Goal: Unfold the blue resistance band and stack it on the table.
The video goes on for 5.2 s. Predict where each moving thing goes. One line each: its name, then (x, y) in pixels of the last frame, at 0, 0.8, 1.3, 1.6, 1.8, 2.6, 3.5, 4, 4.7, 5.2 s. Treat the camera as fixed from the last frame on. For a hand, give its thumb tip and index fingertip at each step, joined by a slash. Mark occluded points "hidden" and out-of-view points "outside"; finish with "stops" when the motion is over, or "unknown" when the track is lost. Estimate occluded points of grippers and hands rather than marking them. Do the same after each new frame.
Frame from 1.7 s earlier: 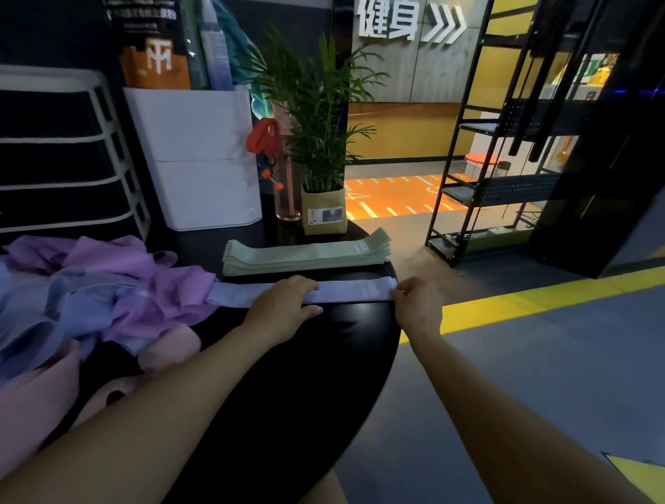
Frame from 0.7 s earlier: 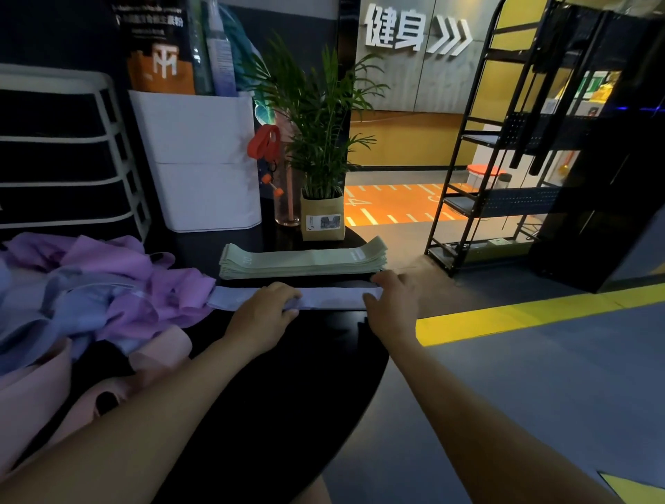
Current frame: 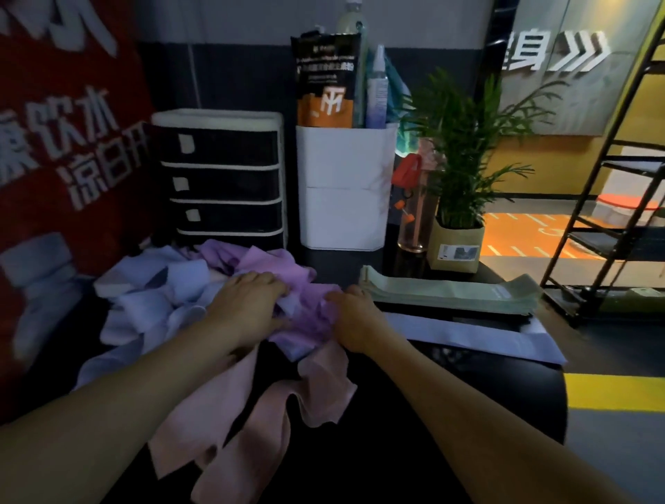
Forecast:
blue resistance band: hidden hidden (263, 311) (257, 315) (236, 315) (230, 257) (280, 195) (322, 243) (380, 270) (443, 263)
purple resistance band: (312, 312) (266, 272) (303, 296) (288, 305) (315, 302) stops
left hand: (294, 313)/(295, 280) (261, 300)/(254, 274) (253, 302)/(254, 274) (225, 311)/(233, 279) (212, 322)/(214, 296) (251, 235)/(242, 213) (211, 99)/(221, 113) (302, 81)/(328, 79) (414, 202)/(407, 184) (363, 309)/(354, 310)
right hand: (331, 319)/(326, 296) (272, 273)/(269, 281) (320, 290)/(326, 288) (292, 296)/(291, 284) (250, 327)/(264, 303) (261, 158)/(246, 163) (289, 160)/(280, 154) (331, 92)/(345, 93) (428, 74)/(414, 87) (563, 175)/(567, 184)

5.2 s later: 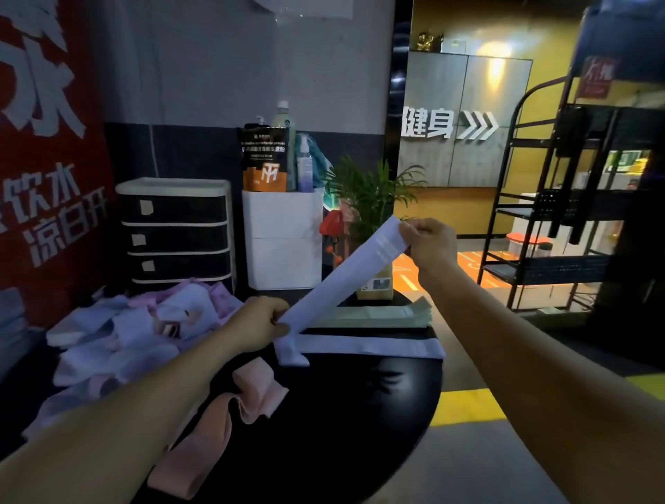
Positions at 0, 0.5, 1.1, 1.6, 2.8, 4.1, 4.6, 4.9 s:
blue resistance band: (338, 285) (359, 317) (364, 339) (356, 339) (351, 344) (321, 355) stops
blue resistance band: hidden hidden hidden hidden (134, 372) (139, 369) (144, 319) (135, 287)
left hand: (287, 326)/(278, 325) (288, 314)/(281, 312) (301, 328)/(292, 324) (299, 338)/(296, 327) (291, 336)/(295, 340) (103, 398)/(112, 371) (128, 331)/(116, 333) (116, 261)/(101, 273)
right hand: (402, 224)/(401, 230) (436, 294)/(435, 293) (446, 338)/(440, 338) (417, 337)/(416, 329) (372, 347)/(366, 339) (170, 368)/(173, 370) (148, 266)/(141, 272) (173, 206)/(159, 207)

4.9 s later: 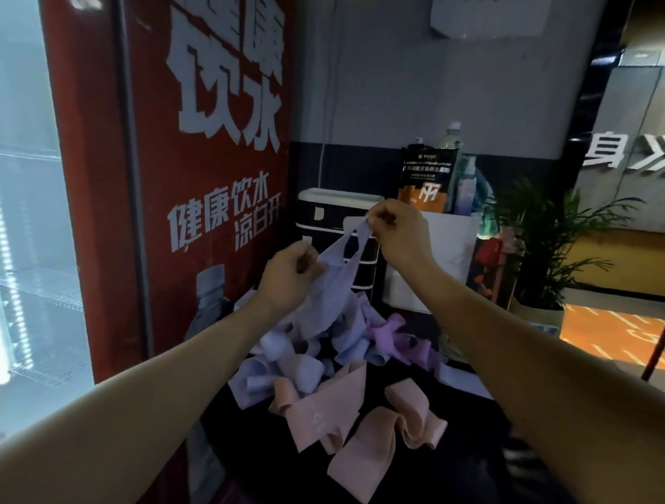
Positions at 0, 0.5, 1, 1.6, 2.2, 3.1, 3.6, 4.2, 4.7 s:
blue resistance band: (330, 286) (405, 279) (374, 299) (401, 310) (402, 284) (391, 287) (394, 295) (387, 320) (387, 333)
left hand: (324, 261)/(316, 269) (337, 206)/(338, 210) (374, 217)/(387, 225) (422, 259)/(417, 241) (389, 219)/(392, 212) (337, 257)/(327, 252) (330, 273)/(323, 268) (314, 294)/(304, 287) (317, 301)/(305, 293)
right hand: (376, 219)/(365, 219) (408, 209)/(403, 212) (422, 219)/(411, 230) (427, 219)/(424, 221) (415, 333)/(414, 326) (464, 311)/(479, 316) (474, 302)/(493, 313) (488, 342)/(487, 340) (481, 341)/(485, 344)

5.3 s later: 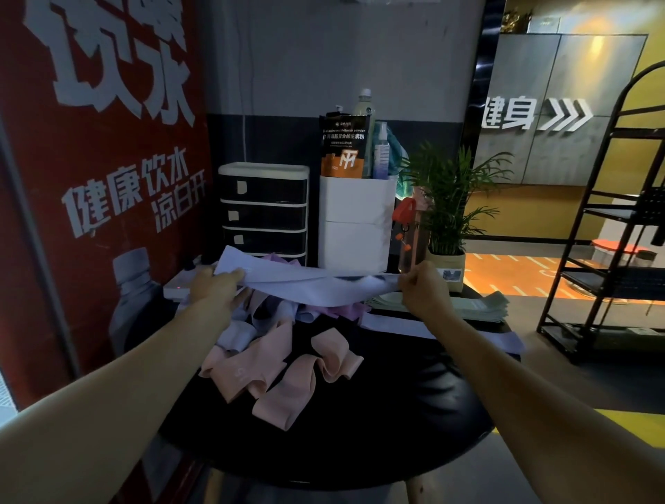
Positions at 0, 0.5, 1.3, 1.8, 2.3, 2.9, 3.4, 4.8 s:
blue resistance band: (312, 286) (323, 289) (339, 300) (407, 313) (441, 324) (433, 326) stops
right hand: (406, 274)/(408, 280) (411, 281)/(414, 288) (421, 288)/(422, 302) (472, 320)/(475, 306) (521, 327)/(509, 322) (506, 339)/(494, 331) (449, 336)/(441, 332) (453, 339)/(443, 328)

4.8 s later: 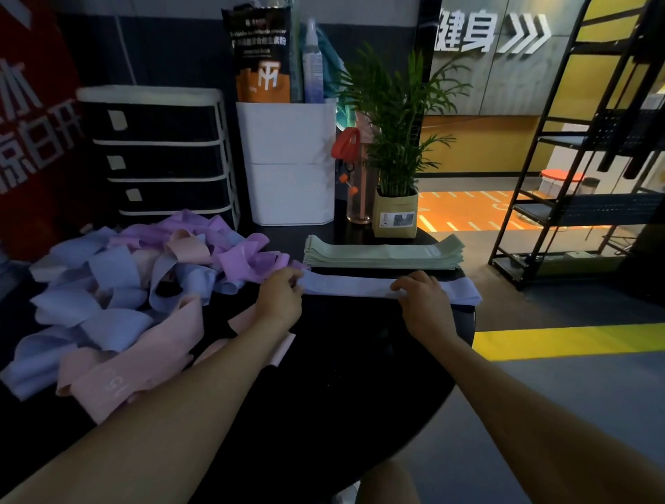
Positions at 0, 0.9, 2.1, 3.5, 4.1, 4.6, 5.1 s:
blue resistance band: (182, 281) (178, 283) (180, 201) (292, 176) (278, 268) (277, 251) (352, 208)
left hand: (294, 286)/(296, 276) (118, 288)/(127, 272) (155, 187)/(142, 201) (256, 150)/(249, 138) (277, 143)/(276, 150) (309, 158)/(299, 139) (350, 250)/(321, 243)
right hand: (404, 296)/(393, 285) (211, 286)/(200, 274) (180, 68)/(167, 69) (277, 90)/(259, 65) (278, 105)/(303, 126) (301, 87)/(297, 104) (443, 112)/(426, 121)

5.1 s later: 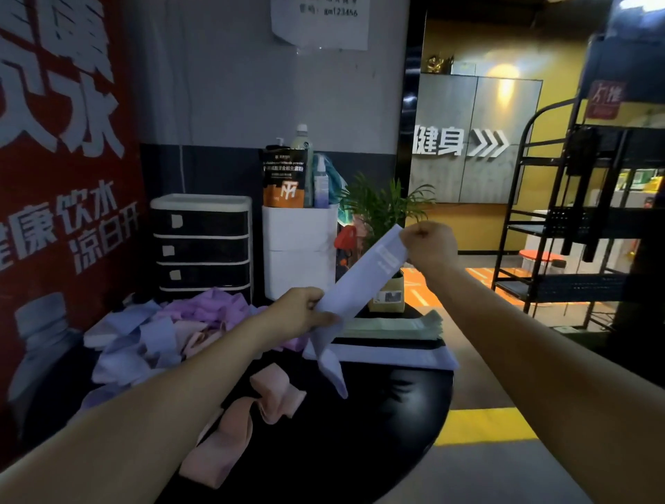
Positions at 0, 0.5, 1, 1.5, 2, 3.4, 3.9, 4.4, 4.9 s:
blue resistance band: (351, 291) (364, 323) (380, 344) (378, 351) (372, 350) (363, 345) (370, 348) stops
blue resistance band: hidden hidden (150, 390) (150, 390) (150, 390) (150, 390) (160, 390) (169, 391) (198, 321)
left hand: (350, 320)/(329, 315) (292, 342)/(288, 344) (310, 330)/(306, 331) (312, 340)/(305, 341) (315, 347)/(310, 335) (309, 334)/(311, 336) (205, 338)/(207, 333) (146, 372)/(156, 364) (176, 302)/(189, 311)
right hand: (409, 229)/(399, 233) (444, 287)/(439, 294) (458, 335)/(452, 342) (454, 349)/(450, 362) (434, 342)/(439, 337) (365, 351)/(362, 337) (248, 343)/(243, 338) (177, 379)/(179, 382) (205, 290)/(208, 290)

